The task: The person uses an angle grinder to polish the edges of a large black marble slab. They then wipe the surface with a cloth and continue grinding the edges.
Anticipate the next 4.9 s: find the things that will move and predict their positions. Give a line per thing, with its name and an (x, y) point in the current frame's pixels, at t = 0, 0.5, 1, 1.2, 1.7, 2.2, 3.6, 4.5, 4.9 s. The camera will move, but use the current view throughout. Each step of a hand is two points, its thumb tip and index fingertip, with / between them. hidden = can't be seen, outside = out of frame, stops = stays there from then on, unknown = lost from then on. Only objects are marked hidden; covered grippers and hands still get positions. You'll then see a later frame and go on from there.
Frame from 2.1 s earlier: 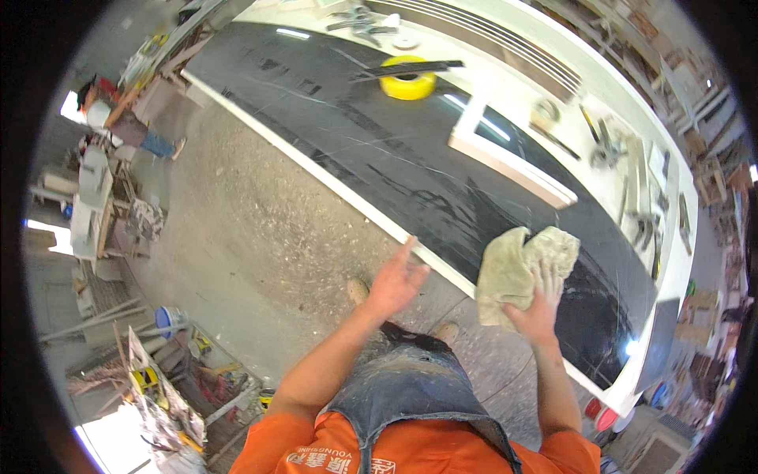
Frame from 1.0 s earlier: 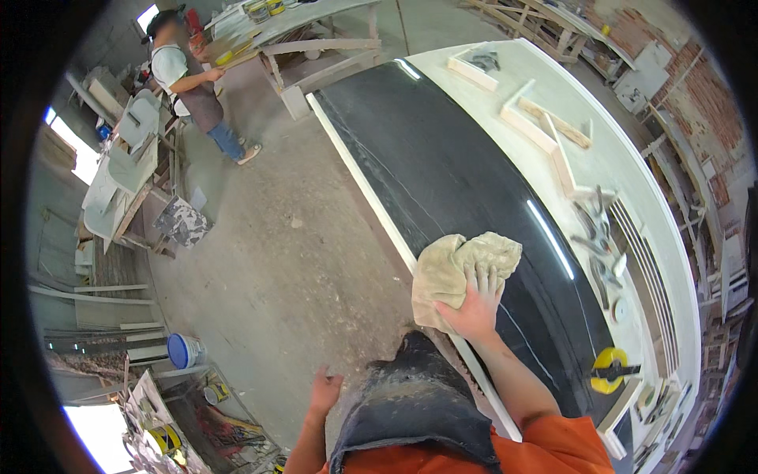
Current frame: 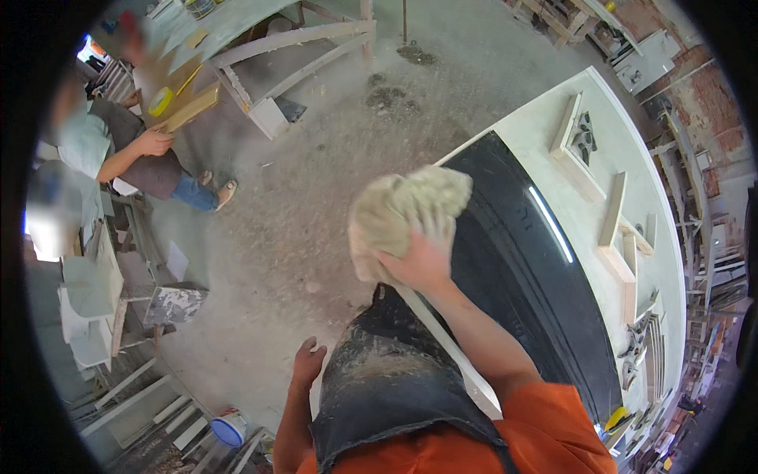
beige wiping cloth: (405, 216) (549, 196) (564, 358) (463, 162) (305, 109) (489, 190) (514, 181) (466, 250) (550, 357)
left hand: (322, 347)/(311, 338) (295, 291)/(289, 279) (271, 264)/(270, 253) (258, 269)/(259, 260) (251, 228)/(254, 225) (491, 182)/(494, 153) (500, 187)/(506, 171) (472, 249)/(489, 222) (560, 360)/(576, 341)
right hand: (378, 252)/(405, 207) (552, 228)/(567, 214) (555, 339)/(571, 355) (434, 184)/(456, 182) (300, 136)/(325, 98) (450, 219)/(492, 201) (466, 205)/(505, 188) (453, 331)/(489, 319) (460, 457)/(468, 454)

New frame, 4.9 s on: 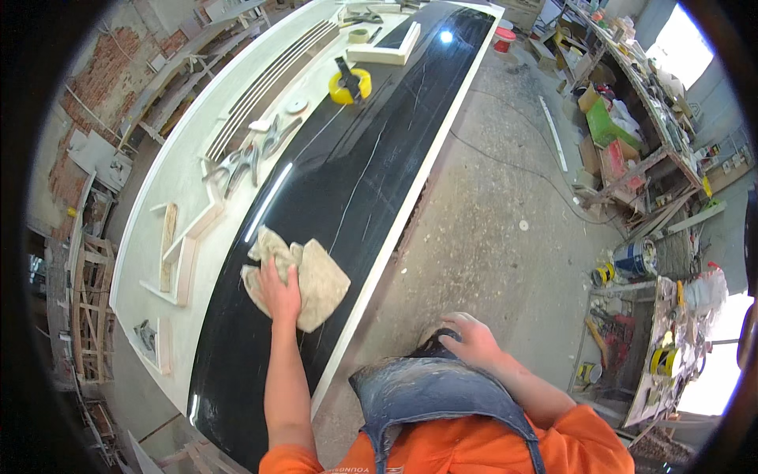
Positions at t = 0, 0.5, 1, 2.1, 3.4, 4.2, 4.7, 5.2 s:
beige wiping cloth: (298, 278) (397, 155) (448, 93) (452, 29) (486, 9) (432, 12) (462, 24) outside
left hand: (294, 267)/(271, 256) (401, 132)/(376, 123) (456, 74)/(437, 67) (455, 13)/(443, 11) (483, 4)/(480, 4) (486, 63)/(481, 68) (478, 60)/(473, 72) (487, 51)/(481, 59)
right hand: (443, 338)/(444, 318) (494, 266)/(495, 258) (513, 179)/(513, 180) (542, 79)/(542, 82) (498, 2)/outside (447, 12)/(437, 6) (484, 19)/(473, 13) outside

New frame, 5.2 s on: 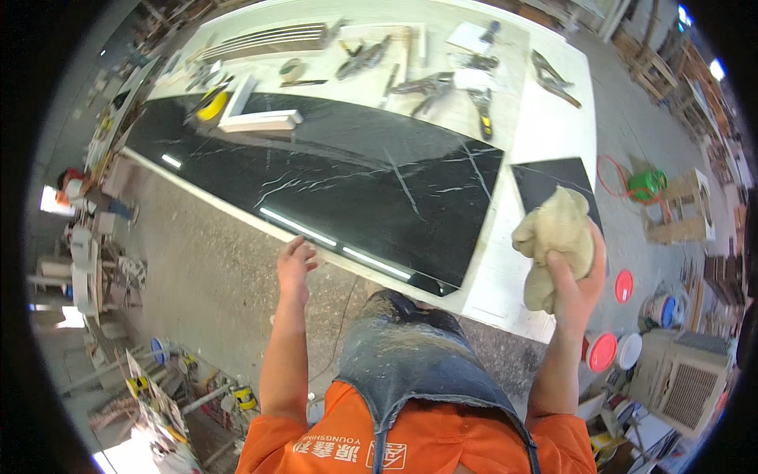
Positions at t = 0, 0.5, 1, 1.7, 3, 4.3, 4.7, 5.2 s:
beige wiping cloth: (554, 243) (383, 200) (309, 192) (529, 275) (539, 226) stops
large black marble slab with notched corner: (314, 178) (314, 178) (314, 178) (314, 178) (329, 171) (323, 145) (319, 140) (288, 132)
left hand: (304, 245)/(302, 236) (279, 326)/(280, 322) (241, 316)/(242, 313) (292, 250)/(295, 242) (254, 229)/(256, 206) (219, 182)/(225, 170) (229, 174)/(236, 162) (240, 174)/(246, 161)
right hand: (552, 255)/(580, 222) (354, 245)/(355, 199) (286, 224)/(285, 199) (530, 283)/(558, 268) (469, 297)/(472, 302) (491, 264)/(493, 271) (493, 261)/(495, 268) (502, 263)/(507, 274)

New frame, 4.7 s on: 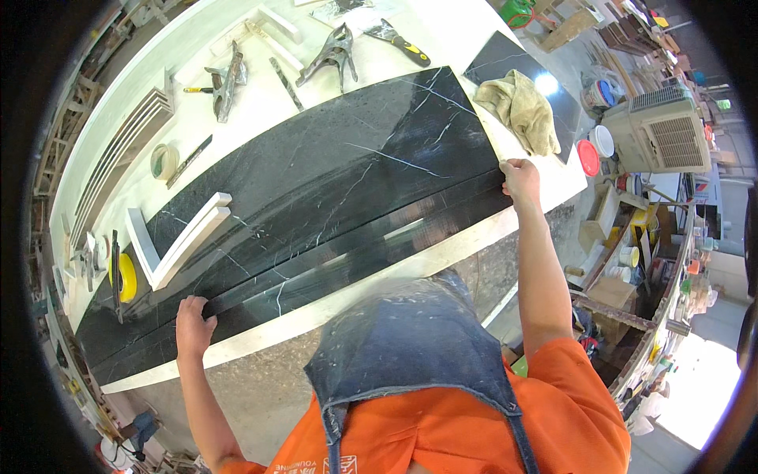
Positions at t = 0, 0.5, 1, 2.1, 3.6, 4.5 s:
large black marble slab with notched corner: (278, 201) (234, 225) (226, 258) (329, 237) (392, 273) (392, 273)
long black marble slab: (326, 270) (326, 270) (326, 270) (367, 296) stops
teal angle grinder: hidden hidden hidden hidden outside (483, 449)
left hand: (211, 322)/(204, 305) (219, 311)/(211, 293) (243, 181)/(232, 165) (262, 159)/(257, 156) (376, 290)/(369, 268) (477, 472)/(492, 453)
right hand: (501, 164)/(504, 167) (504, 159)/(510, 164) (502, 184)/(508, 184) (507, 228)/(512, 218) outside (479, 467)/(488, 465)

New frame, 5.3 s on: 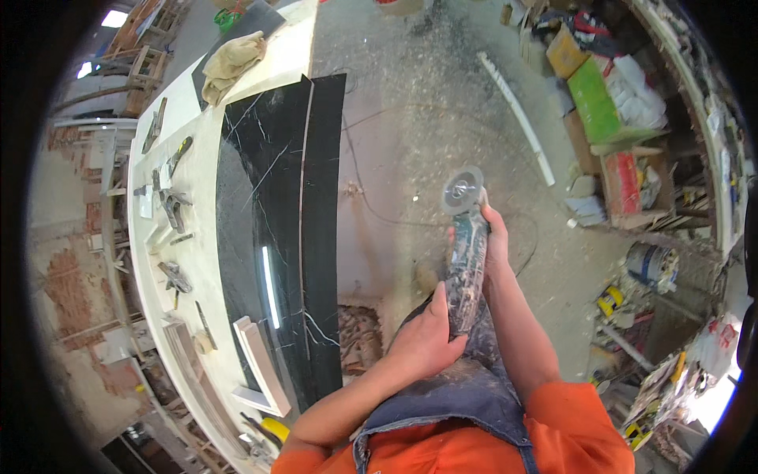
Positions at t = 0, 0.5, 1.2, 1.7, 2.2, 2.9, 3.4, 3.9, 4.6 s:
teal angle grinder: (467, 258) (398, 255) (368, 210) (369, 215) (369, 225) (371, 234) (373, 238) (375, 243) (371, 222)
left hand: (462, 339)/(431, 285) (271, 203)/(261, 185) (266, 190)/(256, 175) stops
right hand: (484, 205)/(459, 203) (382, 216)/(368, 215) (352, 169)/(342, 162) (347, 178)/(340, 165) (345, 201)/(341, 180) (343, 217)/(341, 192) (343, 228)/(341, 199) (342, 239)/(342, 207) (352, 188)/(347, 184)

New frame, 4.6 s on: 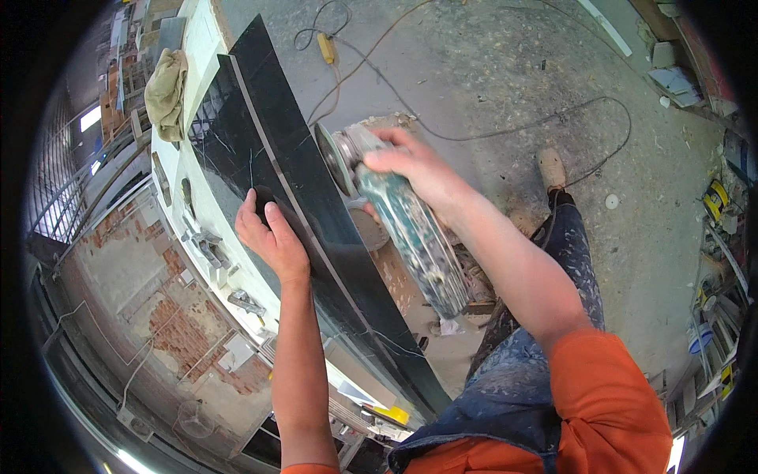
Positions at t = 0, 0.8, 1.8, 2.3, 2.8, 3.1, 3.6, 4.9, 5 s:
teal angle grinder: (403, 222) (391, 212) (404, 243) (406, 251) (412, 267) (411, 247) (374, 200) (408, 260) (409, 263)
right hand: (367, 159)/(366, 145) (352, 161)/(353, 129) (371, 206)/(370, 160) (377, 221)/(374, 172) (385, 241)/(382, 196) (375, 199)/(371, 177) (331, 145)/(331, 122) (377, 243)/(376, 195) (379, 246)/(377, 199)

